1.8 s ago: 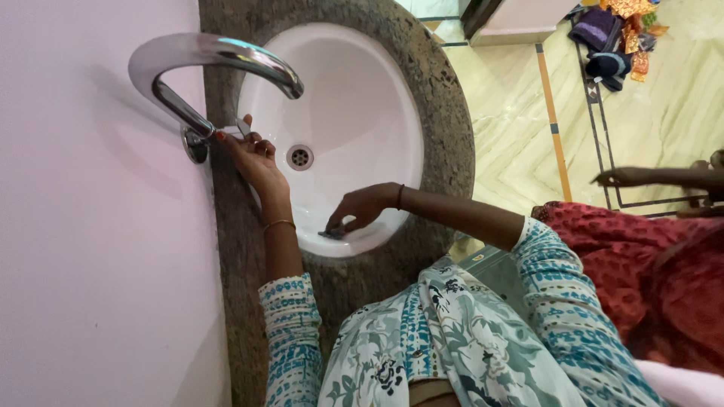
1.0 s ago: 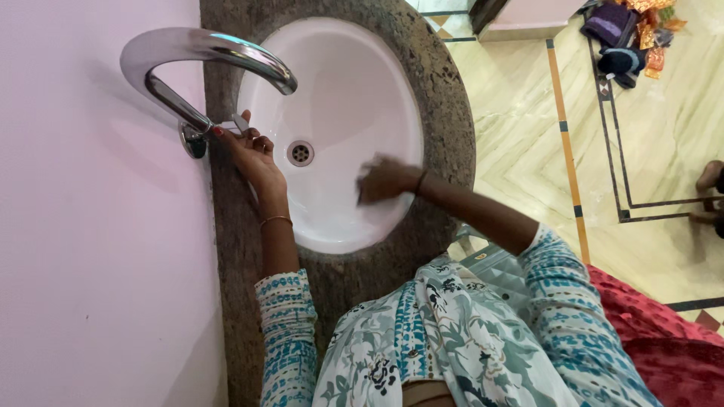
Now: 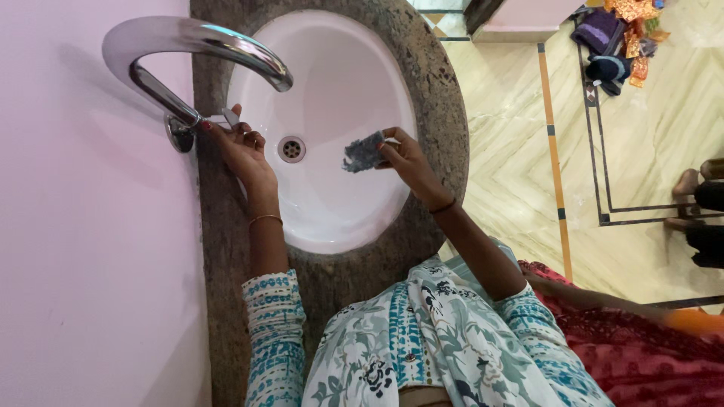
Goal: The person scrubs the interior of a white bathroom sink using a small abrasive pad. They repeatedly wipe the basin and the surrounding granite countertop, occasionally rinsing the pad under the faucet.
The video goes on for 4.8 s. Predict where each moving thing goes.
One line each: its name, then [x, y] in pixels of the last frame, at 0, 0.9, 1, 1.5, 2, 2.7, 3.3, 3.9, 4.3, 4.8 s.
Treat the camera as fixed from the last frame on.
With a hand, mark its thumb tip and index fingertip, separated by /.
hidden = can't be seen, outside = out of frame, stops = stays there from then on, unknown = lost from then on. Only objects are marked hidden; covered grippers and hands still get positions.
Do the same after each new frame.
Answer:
small dark blue-green scrub pad: [364, 153] [348, 213] [329, 224] [332, 214] [331, 72] [350, 81] [380, 115] [378, 169] [352, 186] [359, 171]
left hand: [202, 124]/[238, 107] [206, 125]/[242, 108] [206, 126]/[242, 108] [209, 125]/[243, 106] [212, 125]/[243, 107] [213, 124]/[244, 105] [212, 124]/[246, 106] [273, 133]/[306, 119] [395, 220]/[372, 195] [388, 187]/[372, 178]
right hand: [378, 145]/[374, 141] [353, 231]/[349, 226] [342, 241]/[326, 233] [339, 226]/[336, 216] [319, 121]/[321, 91] [341, 131]/[338, 96] [359, 165]/[369, 130] [371, 198]/[372, 197] [397, 166]/[390, 160] [406, 158]/[400, 151]

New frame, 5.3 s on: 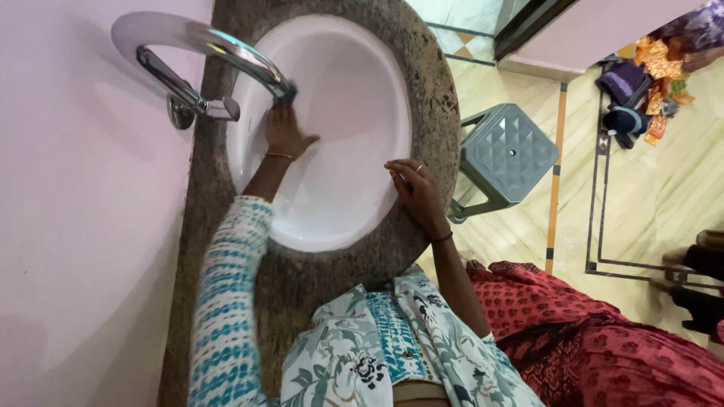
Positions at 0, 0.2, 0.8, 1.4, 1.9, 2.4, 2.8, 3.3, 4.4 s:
small dark blue-green scrub pad: [286, 95] [270, 160] [348, 213] [324, 228] [313, 231] [378, 186] [338, 214] [292, 226] [276, 142]
left hand: [319, 137]/[288, 100] [311, 192]/[278, 175] [322, 206]/[330, 208] [270, 174]/[282, 164] [267, 172]/[281, 163] [265, 172]/[280, 164] [267, 172]/[280, 164] [267, 173]/[278, 165] [264, 171]/[273, 161]
right hand: [394, 173]/[389, 166] [393, 175]/[387, 168] [335, 234]/[331, 220] [321, 244]/[315, 229] [307, 248]/[309, 227] [361, 209]/[363, 195] [337, 234]/[320, 223] [298, 235]/[297, 225] [291, 171]/[273, 158]

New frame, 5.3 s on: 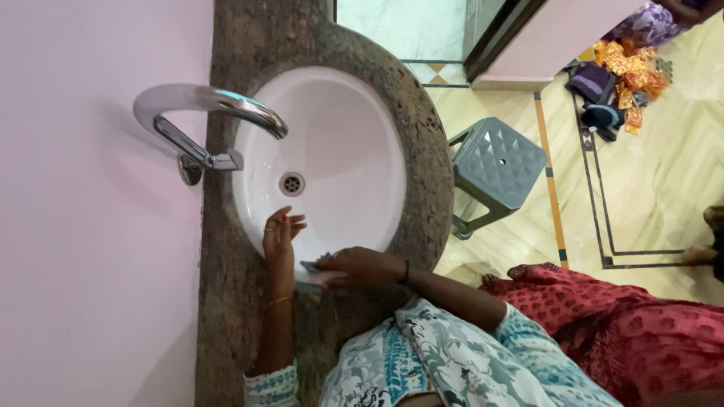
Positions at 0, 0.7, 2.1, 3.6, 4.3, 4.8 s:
small dark blue-green scrub pad: [316, 265] [318, 263] [369, 157] [287, 204] [350, 237] [351, 238]
right hand: [330, 285]/[314, 265] [316, 281]/[313, 264] [365, 192]/[358, 171] [301, 240]/[287, 230] [353, 243]/[368, 237] [356, 246]/[355, 239]

